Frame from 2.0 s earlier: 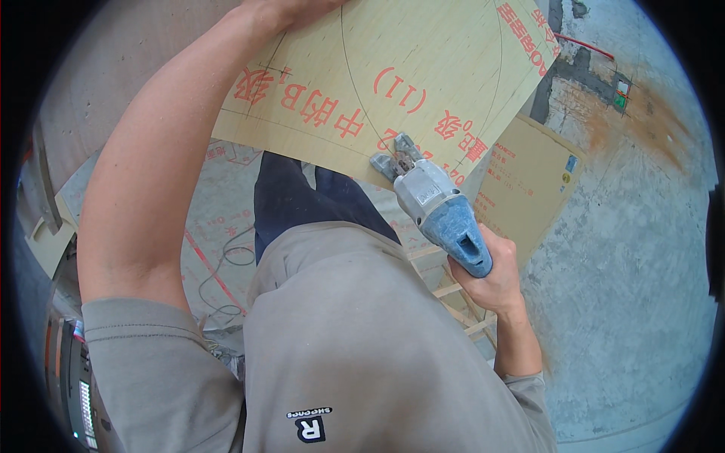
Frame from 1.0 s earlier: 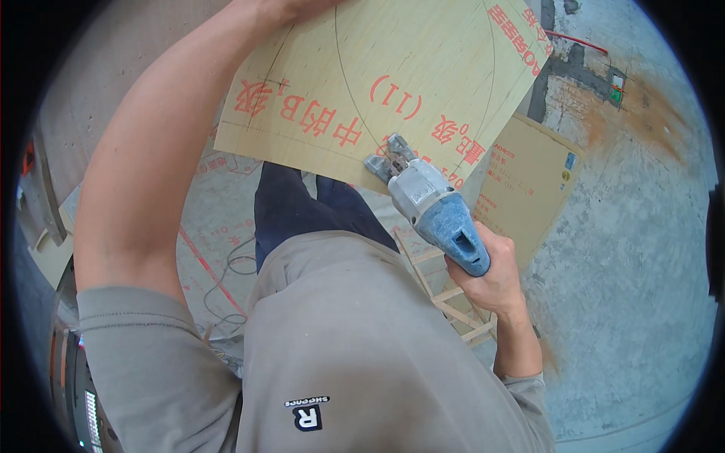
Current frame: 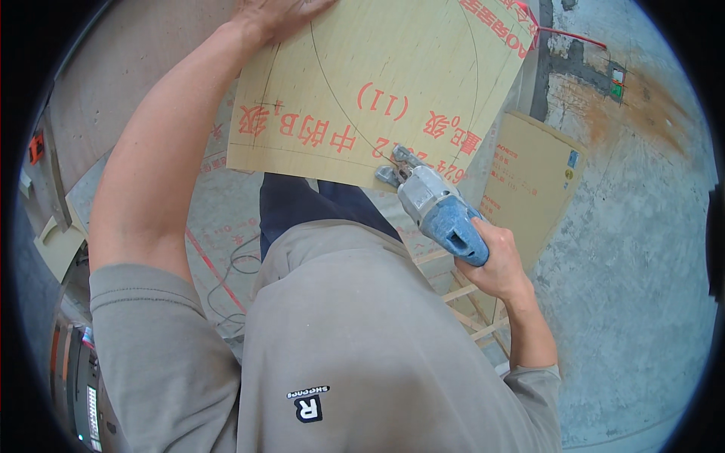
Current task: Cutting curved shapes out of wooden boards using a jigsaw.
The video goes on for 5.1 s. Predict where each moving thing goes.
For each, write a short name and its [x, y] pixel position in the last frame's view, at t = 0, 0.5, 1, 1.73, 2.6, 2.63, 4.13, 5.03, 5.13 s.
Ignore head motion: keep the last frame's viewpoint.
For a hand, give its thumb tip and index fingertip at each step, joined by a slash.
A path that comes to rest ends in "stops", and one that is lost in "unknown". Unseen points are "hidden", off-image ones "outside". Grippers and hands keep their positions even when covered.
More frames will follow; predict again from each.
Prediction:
blue and silver jigsaw: [435, 206] [449, 212] [447, 213] [436, 210] [429, 206] [429, 206] [427, 206] [420, 200] [419, 200]
right hand: [458, 255]/[465, 241] [472, 260]/[479, 247] [470, 260]/[477, 247] [460, 257]/[467, 243] [455, 255]/[461, 241] [454, 255]/[461, 242] [450, 253]/[455, 244] [443, 250]/[447, 237] [443, 250]/[446, 237]

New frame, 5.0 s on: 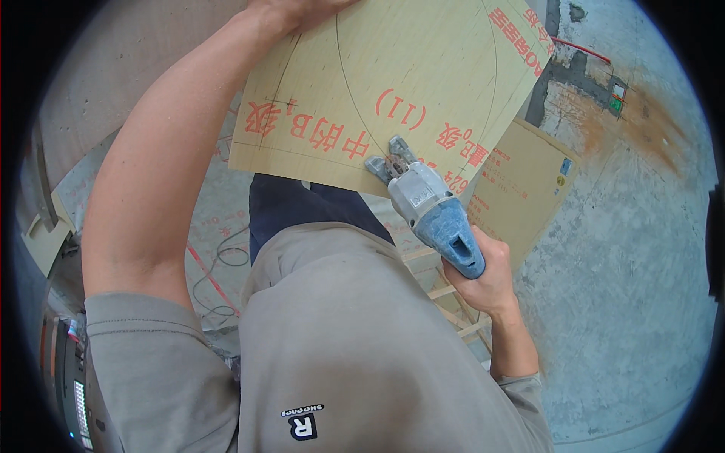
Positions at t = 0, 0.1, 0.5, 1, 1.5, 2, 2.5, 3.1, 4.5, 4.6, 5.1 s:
blue and silver jigsaw: [428, 208] [428, 208] [426, 207] [422, 203] [420, 203] [423, 206] [432, 211] [427, 208] [419, 201] stops
right hand: [449, 259]/[453, 246] [448, 259]/[452, 247] [447, 259]/[450, 245] [444, 257]/[448, 244] [442, 255]/[445, 241] [443, 257]/[446, 243] [449, 260]/[454, 250] [446, 261]/[452, 249] [437, 256]/[441, 240] stops

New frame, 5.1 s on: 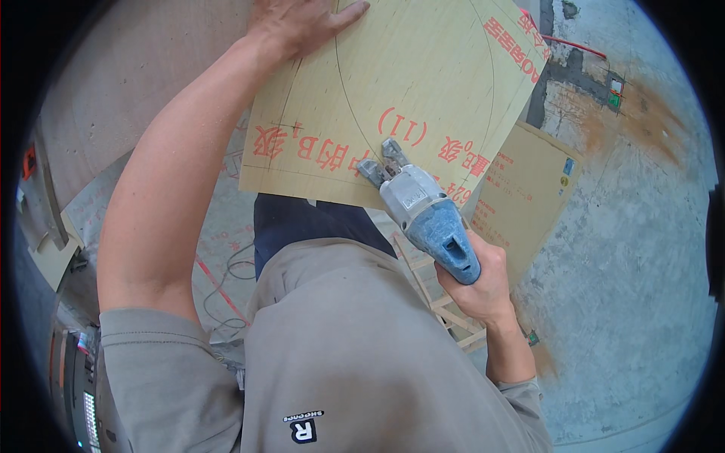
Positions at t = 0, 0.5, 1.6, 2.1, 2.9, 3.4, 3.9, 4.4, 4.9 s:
left hand: [361, 7]/outside outside outside outside outside stops

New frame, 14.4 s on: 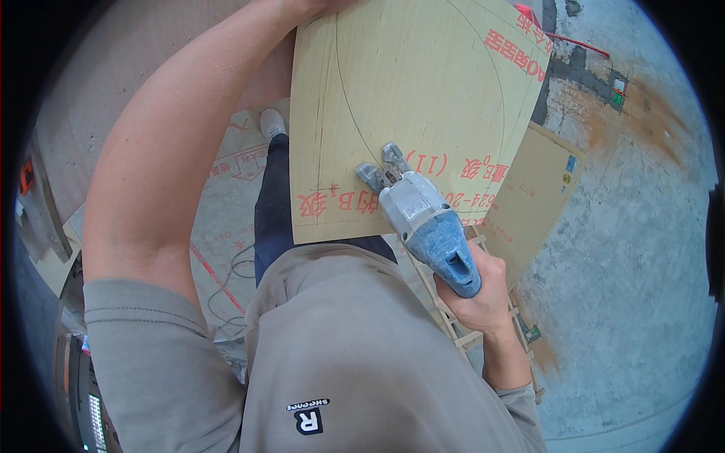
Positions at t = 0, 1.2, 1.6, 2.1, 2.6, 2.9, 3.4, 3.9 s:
blue and silver jigsaw: [421, 220] [421, 226] [432, 231] [430, 230] [422, 226] [419, 225] stops
right hand: [441, 276]/[444, 262] [442, 279]/[447, 264] [453, 282]/[460, 269] [449, 279]/[454, 269] [443, 277]/[446, 265] stops

